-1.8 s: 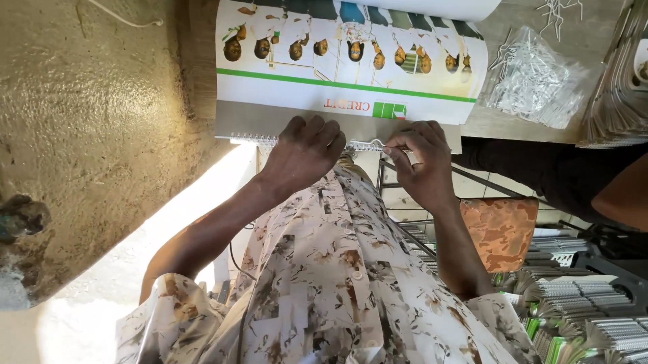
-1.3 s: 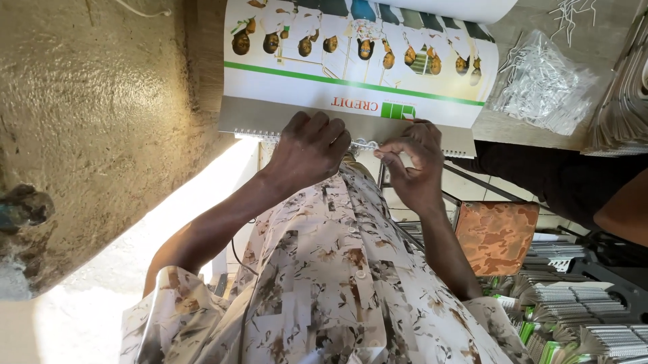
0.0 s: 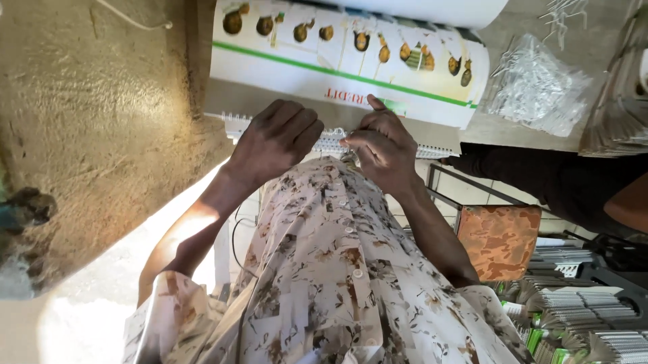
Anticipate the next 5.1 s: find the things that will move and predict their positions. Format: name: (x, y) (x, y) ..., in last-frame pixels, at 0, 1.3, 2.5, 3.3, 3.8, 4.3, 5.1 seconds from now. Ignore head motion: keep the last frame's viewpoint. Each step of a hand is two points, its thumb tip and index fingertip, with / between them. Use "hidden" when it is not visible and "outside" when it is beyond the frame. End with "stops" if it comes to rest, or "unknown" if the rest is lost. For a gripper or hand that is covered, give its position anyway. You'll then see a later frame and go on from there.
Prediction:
spiral-bound CREDIT calendar: (346, 69) (349, 77) (348, 81) (355, 80) (359, 77) (358, 82) (362, 75)
white wire hanger hook: (335, 132) (369, 145) (374, 145) (370, 140) (372, 139) (379, 144) (369, 131)
left hand: (314, 118)/(311, 132) (366, 132)/(360, 134) (358, 130)/(355, 140) (358, 129)/(351, 133) (351, 131)/(354, 140) (363, 132)/(358, 143) (367, 168)/(376, 162)
right hand: (343, 136)/(348, 138) (367, 137)/(376, 140) (377, 135)/(375, 142) (377, 134)/(375, 139) (378, 135)/(376, 140) (384, 138)/(388, 142) (400, 117)/(397, 109)

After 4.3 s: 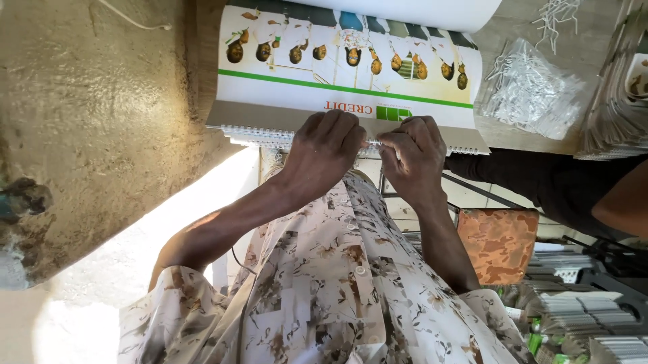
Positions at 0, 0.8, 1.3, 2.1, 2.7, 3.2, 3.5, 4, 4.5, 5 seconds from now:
spiral-bound CREDIT calendar: (348, 78) (350, 72) (384, 9) stops
white wire hanger hook: (373, 143) (363, 130) hidden hidden hidden hidden hidden hidden hidden hidden
white wire hanger hook: hidden hidden hidden hidden (358, 138) (356, 138) (348, 136) (332, 136) (365, 137) (366, 137)
left hand: (357, 131)/(352, 141) (361, 166)/(369, 160) (371, 131)/(387, 105) (323, 126)/(328, 129) (326, 125)/(332, 133) (321, 128)/(329, 135) (313, 122)/(318, 131) (308, 121)/(306, 138) (351, 128)/(353, 137) (345, 124)/(352, 132)
right hand: (378, 137)/(382, 141) (393, 116)/(391, 108) outside (438, 94)/(437, 99) (380, 144)/(378, 145) (375, 140)/(372, 141) (370, 139)/(364, 140) (350, 134)/(346, 140) (363, 130)/(368, 135) (368, 123)/(369, 124)

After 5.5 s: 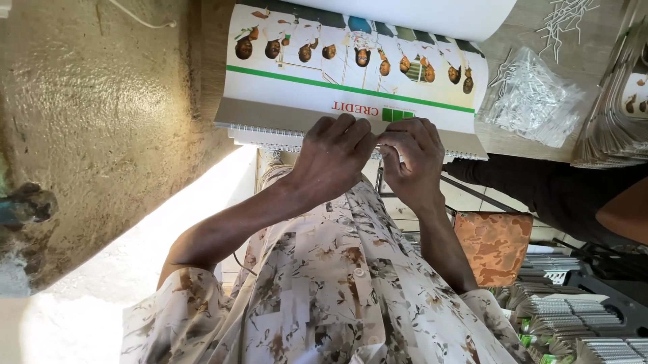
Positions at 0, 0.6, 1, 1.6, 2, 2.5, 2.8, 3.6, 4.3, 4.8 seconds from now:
left hand: (350, 136)/(358, 148) (351, 135)/(359, 145) (353, 140)/(355, 144) (364, 138)/(365, 145) (346, 147)/(356, 146) (347, 148)/(355, 150) (350, 142)/(358, 147) (356, 137)/(362, 142) (356, 142)/(357, 146) (351, 145)/(358, 145)
right hand: (378, 138)/(376, 142) (374, 139)/(378, 145) (373, 141)/(381, 139) (373, 142)/(377, 143) (372, 147)/(376, 146) stops

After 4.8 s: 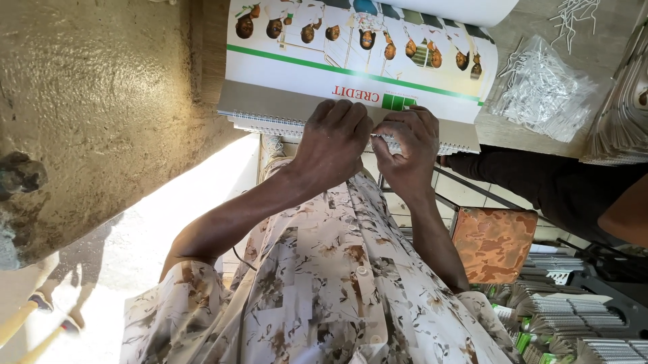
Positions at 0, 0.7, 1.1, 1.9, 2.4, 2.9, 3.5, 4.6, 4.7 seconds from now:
spiral-bound CREDIT calendar: (357, 66) (358, 66) (359, 64) (358, 62) (358, 59) (377, 36) outside stops
white wire hanger hook: (373, 134) (375, 133) (377, 132) (385, 129) (375, 118) hidden hidden hidden hidden
left hand: (354, 129)/(362, 129) (354, 120)/(363, 124) (371, 128)/(367, 132) (390, 133)/(373, 119) (360, 110)/(354, 109) unknown
right hand: (371, 131)/(375, 131) (376, 124)/(380, 131) (374, 128)/(387, 136) (389, 124)/(394, 124) (397, 122)/(410, 122) (524, 77)/(516, 81) (495, 73)/(492, 73) (512, 74)/(503, 68) (540, 69)/(532, 62)

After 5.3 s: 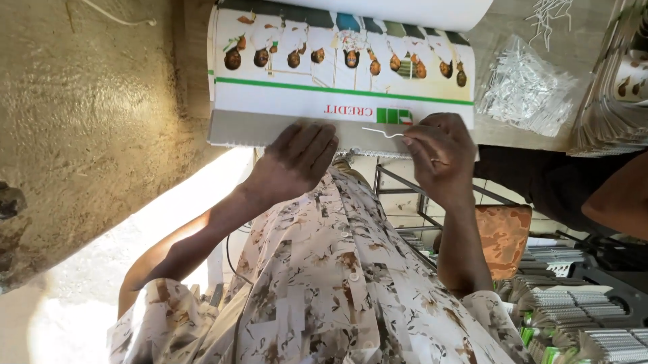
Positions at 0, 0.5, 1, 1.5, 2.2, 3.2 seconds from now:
white wire hanger hook: (386, 133) (380, 140) (367, 147) (358, 148) (348, 142) (374, 143)
left hand: (326, 142)/(331, 145) (325, 141)/(329, 152) (326, 137)/(329, 148) (323, 139)/(328, 147) (325, 130)/(330, 140) (354, 129)/(358, 138)
right hand: (408, 134)/(404, 132) (400, 144)/(397, 145) (385, 153)/(384, 153) (376, 151)/(373, 154) (349, 151)/(360, 139) (374, 139)/(377, 139)

